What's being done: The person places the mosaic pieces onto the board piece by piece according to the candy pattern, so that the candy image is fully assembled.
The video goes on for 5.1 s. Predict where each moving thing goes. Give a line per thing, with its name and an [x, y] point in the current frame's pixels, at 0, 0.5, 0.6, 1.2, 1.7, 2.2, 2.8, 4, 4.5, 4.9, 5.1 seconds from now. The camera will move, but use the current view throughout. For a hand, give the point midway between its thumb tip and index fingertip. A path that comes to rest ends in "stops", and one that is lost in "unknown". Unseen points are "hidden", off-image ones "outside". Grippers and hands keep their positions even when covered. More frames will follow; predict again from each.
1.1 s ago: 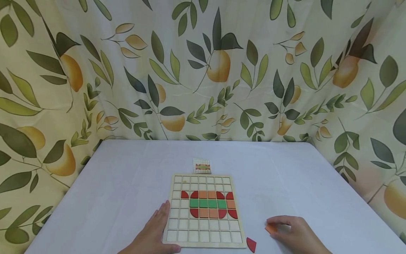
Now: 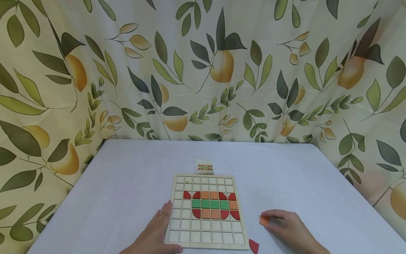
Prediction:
orange square mosaic tile: [265, 221] [255, 215] [251, 215] [236, 206] [224, 201] [210, 199] [195, 200] [187, 203] stops
right hand: [269, 221] [259, 214] [256, 213] [240, 206] [228, 200] [214, 199] [199, 200] [191, 204] stops

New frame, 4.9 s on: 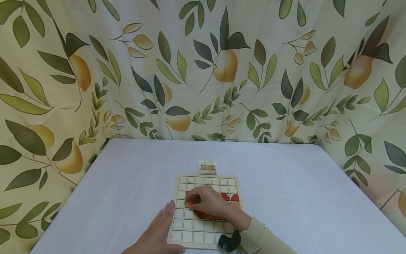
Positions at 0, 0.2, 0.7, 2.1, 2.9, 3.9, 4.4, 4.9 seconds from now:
red quarter-circle mosaic tile: hidden hidden hidden [257, 246] [260, 226] [259, 218] stops
right hand: [194, 204] [195, 204] [214, 204] [259, 244] [263, 226] [262, 219] stops

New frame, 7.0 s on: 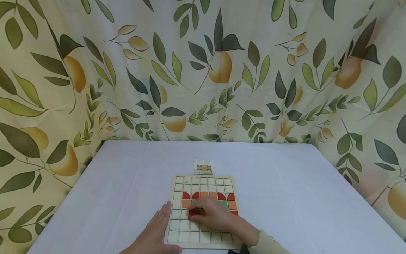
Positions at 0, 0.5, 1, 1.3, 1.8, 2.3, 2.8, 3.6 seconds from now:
right hand: [195, 215] [194, 215] [191, 214] [190, 213] [188, 213] [193, 211] [228, 209] [254, 221]

